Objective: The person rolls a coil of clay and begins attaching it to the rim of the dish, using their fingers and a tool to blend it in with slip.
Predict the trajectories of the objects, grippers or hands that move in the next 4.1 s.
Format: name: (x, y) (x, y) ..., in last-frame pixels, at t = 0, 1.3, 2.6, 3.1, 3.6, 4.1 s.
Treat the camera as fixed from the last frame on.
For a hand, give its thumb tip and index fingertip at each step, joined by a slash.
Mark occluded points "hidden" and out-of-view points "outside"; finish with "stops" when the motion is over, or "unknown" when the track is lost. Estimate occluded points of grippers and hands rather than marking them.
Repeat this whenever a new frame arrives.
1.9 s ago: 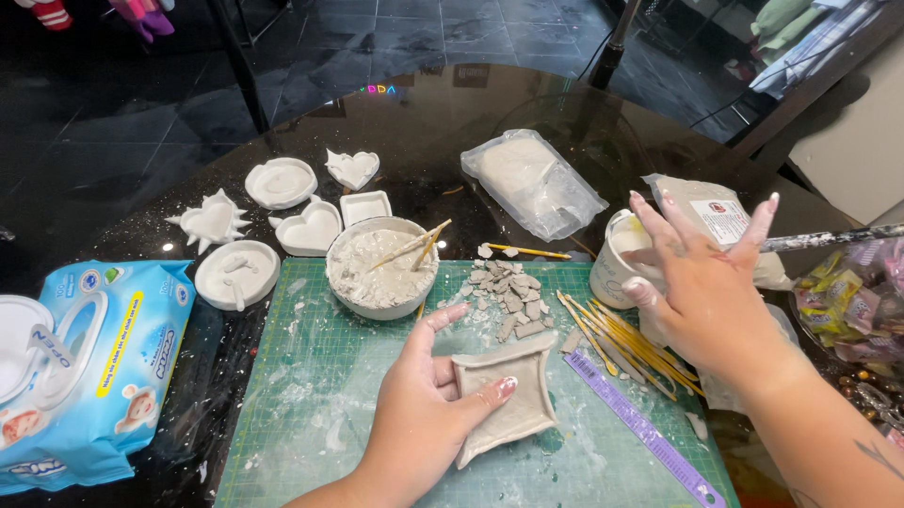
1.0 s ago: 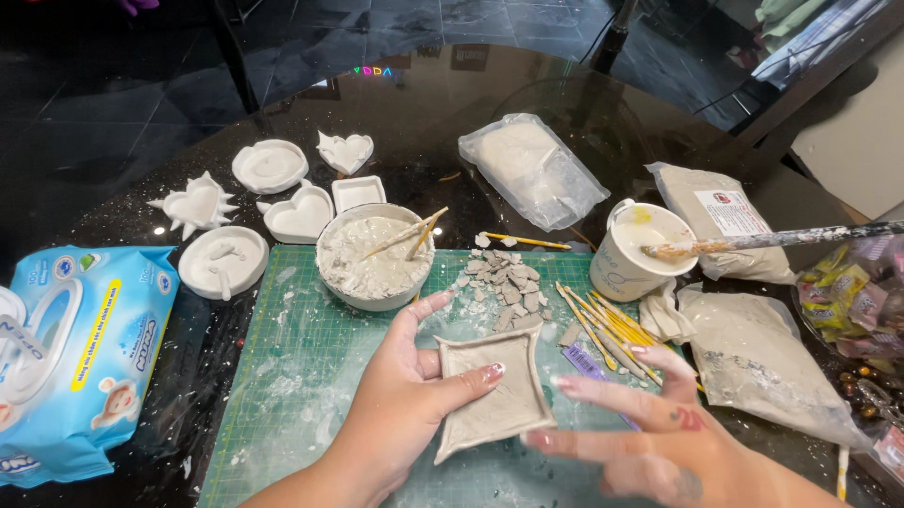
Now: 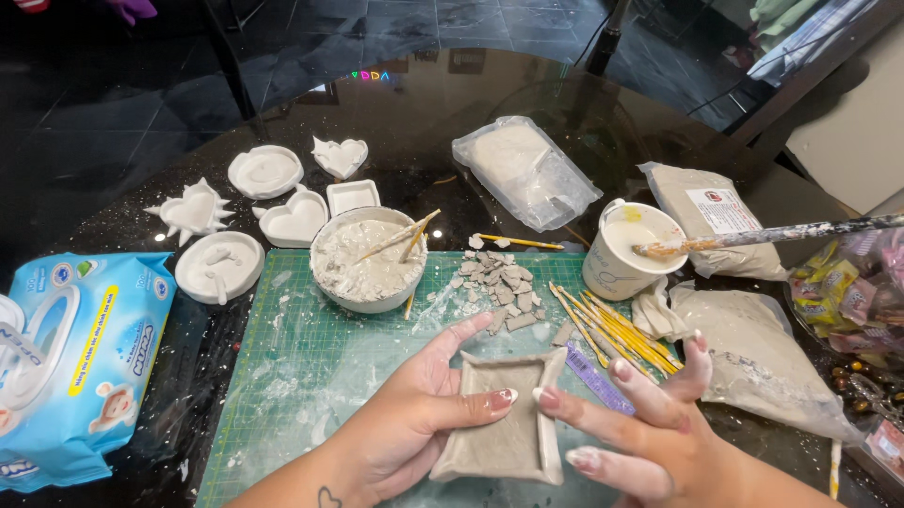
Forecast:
square gray clay dish: (499, 418) (507, 437) (541, 461) (545, 452) (536, 471) (528, 482)
left hand: (502, 406)/(498, 322) (510, 426)/(492, 305) (521, 455)/(503, 302) (508, 419)/(527, 371) (534, 453)/(506, 307) (533, 470)/(500, 307)
right hand: (618, 477)/(592, 451) (730, 492)/(684, 353) (854, 433)/(686, 380) (647, 274)/(646, 194) (746, 504)/(602, 403) outside/(543, 439)

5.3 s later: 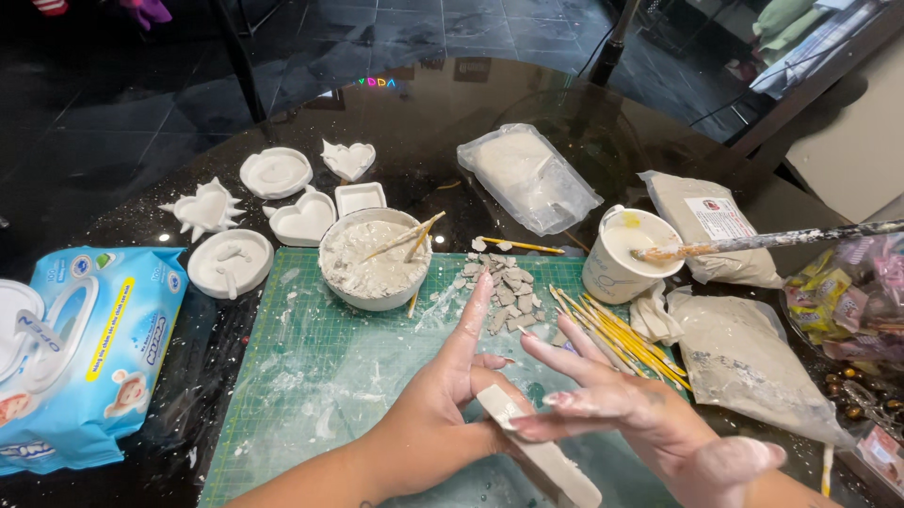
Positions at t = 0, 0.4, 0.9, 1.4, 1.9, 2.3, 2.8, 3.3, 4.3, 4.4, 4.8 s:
square gray clay dish: (537, 452) (527, 433) (536, 436) (536, 443) (532, 462) (528, 461) (523, 456) (505, 456) (517, 422) (527, 396) (513, 392)
left hand: (524, 436)/(479, 283) (527, 420)/(464, 274) (531, 429)/(465, 272) (529, 443)/(473, 282) (527, 471)/(498, 298) (523, 476)/(499, 300) (527, 458)/(466, 274) (511, 457)/(469, 290) (546, 414)/(450, 252) (523, 373)/(397, 258) (527, 383)/(450, 309)
right hand: (779, 464)/(560, 412) (807, 453)/(579, 409) (778, 452)/(591, 413) (812, 448)/(594, 404) (744, 480)/(564, 433) (673, 487)/(572, 452) (729, 344)/(588, 308) (531, 430)/(503, 359) (533, 430)/(549, 299) (539, 410)/(578, 278) (528, 403)/(606, 284)

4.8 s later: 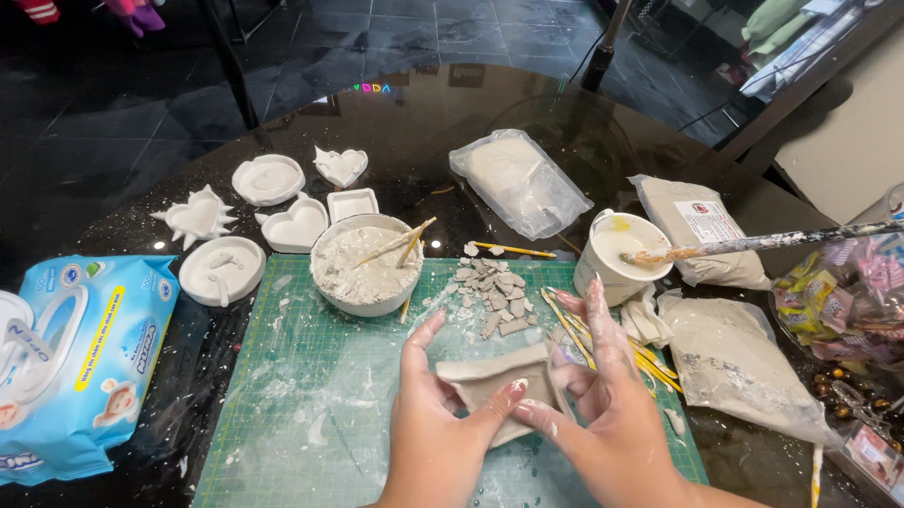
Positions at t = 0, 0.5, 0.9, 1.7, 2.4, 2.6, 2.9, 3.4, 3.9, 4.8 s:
square gray clay dish: (504, 395) (524, 441) (515, 442) (522, 442) (526, 458) (524, 450) (528, 454) (526, 462) (527, 461) (522, 471)
left hand: (518, 386)/(442, 313) (533, 437)/(483, 318) (520, 447)/(486, 347) (525, 447)/(507, 322) (525, 468)/(520, 328) (523, 461)/(514, 317) (525, 467)/(517, 326) (533, 472)/(507, 339) (533, 468)/(505, 332) (532, 489)/(511, 317)
right hand: (519, 406)/(595, 287) (691, 359)/(636, 301) (630, 262)/(610, 231) (703, 312)/(647, 266) (665, 435)/(524, 372) (722, 445)/(546, 397) (695, 447)/(550, 402) (654, 482)/(523, 401) (717, 419)/(567, 332) (636, 368)/(570, 330)

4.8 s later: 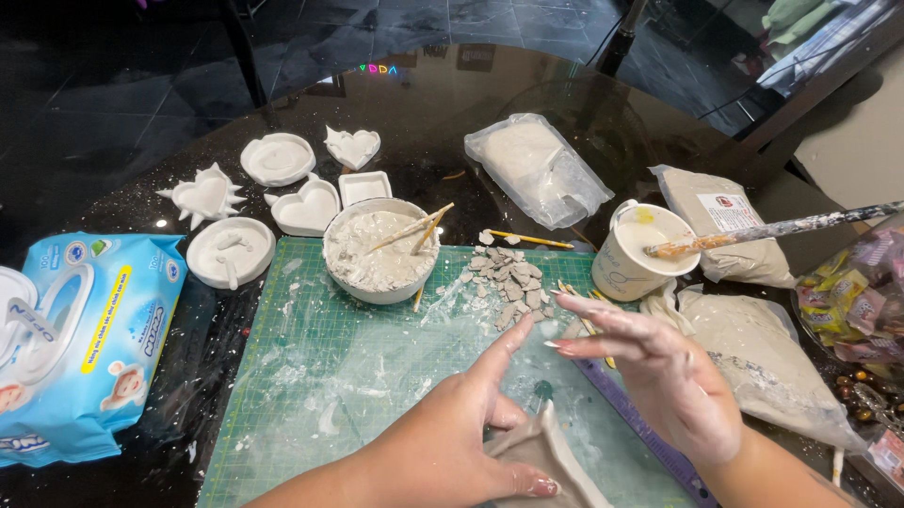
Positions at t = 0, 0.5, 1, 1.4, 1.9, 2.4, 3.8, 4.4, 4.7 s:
square gray clay dish: (541, 468) (553, 469) (539, 429) (525, 424) (543, 440) (541, 465) (530, 457) (534, 443) (533, 439)
left hand: (553, 488)/(532, 309) (547, 476)/(544, 318) (533, 436)/(513, 297) (530, 425)/(508, 288) (537, 442)/(522, 292) (548, 478)/(534, 303) (536, 478)/(536, 318) (532, 454)/(522, 307) (531, 451)/(521, 305)
right hand: (668, 367)/(596, 325) outside/(610, 409) (615, 467)/(560, 400) (632, 498)/(581, 451) (676, 492)/(624, 466) (738, 412)/(585, 307) (713, 507)/(596, 408) (832, 471)/(607, 394) (840, 481)/(618, 412)

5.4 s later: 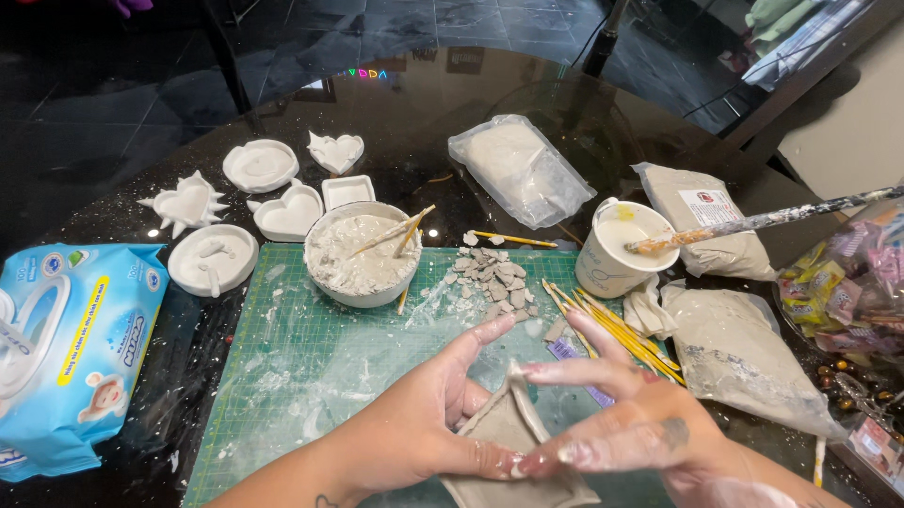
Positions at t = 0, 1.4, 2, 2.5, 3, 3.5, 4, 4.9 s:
square gray clay dish: (514, 452) (511, 466) (504, 457) (513, 448) (513, 441) (517, 423) (485, 395) (475, 386)
left hand: (514, 463)/(515, 322) (520, 484)/(526, 337) (518, 488)/(516, 334) (513, 462)/(504, 304) (516, 457)/(496, 287) (518, 428)/(477, 281) (490, 388)/(430, 293) (480, 380)/(419, 276)
right hand: (689, 483)/(579, 471) (661, 507)/(534, 439) (614, 489)/(550, 476) (601, 454)/(570, 457) (844, 482)/(617, 445) (879, 402)/(700, 347) (616, 318)/(574, 280) (551, 413)/(531, 330)

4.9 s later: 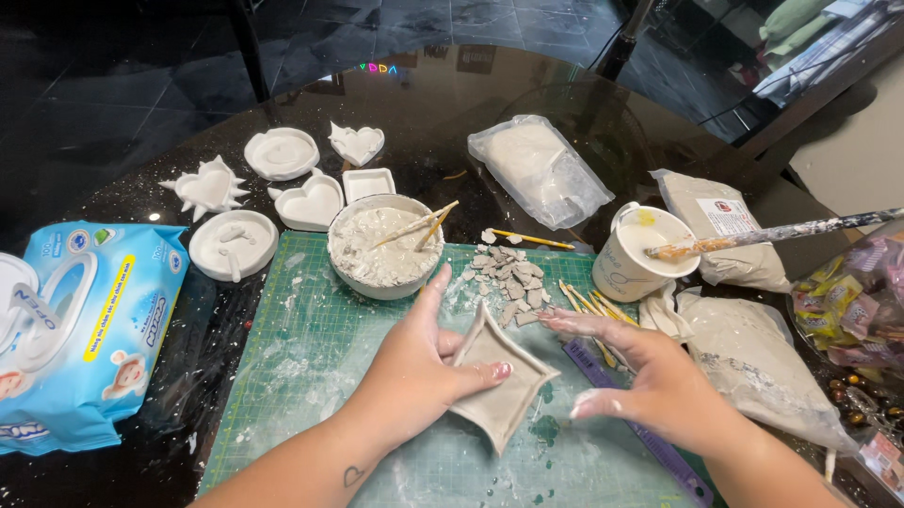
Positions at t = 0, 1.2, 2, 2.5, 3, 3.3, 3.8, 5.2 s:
square gray clay dish: (497, 378) (491, 348) (496, 386) (493, 382) (489, 380) (490, 381) (478, 334) (490, 353)
left hand: (505, 372)/(443, 267) (498, 341)/(432, 253) (502, 385)/(471, 249) (502, 377)/(466, 264) (500, 372)/(466, 272) (500, 378)/(463, 269) (481, 325)/(425, 244) (496, 341)/(436, 241)
right hand: (573, 408)/(553, 326) (591, 331)/(576, 312) (587, 338)/(575, 335) (594, 332)/(575, 335) (576, 391)/(569, 349) (564, 383)/(558, 352) (555, 389)/(564, 347) (589, 371)/(586, 366)

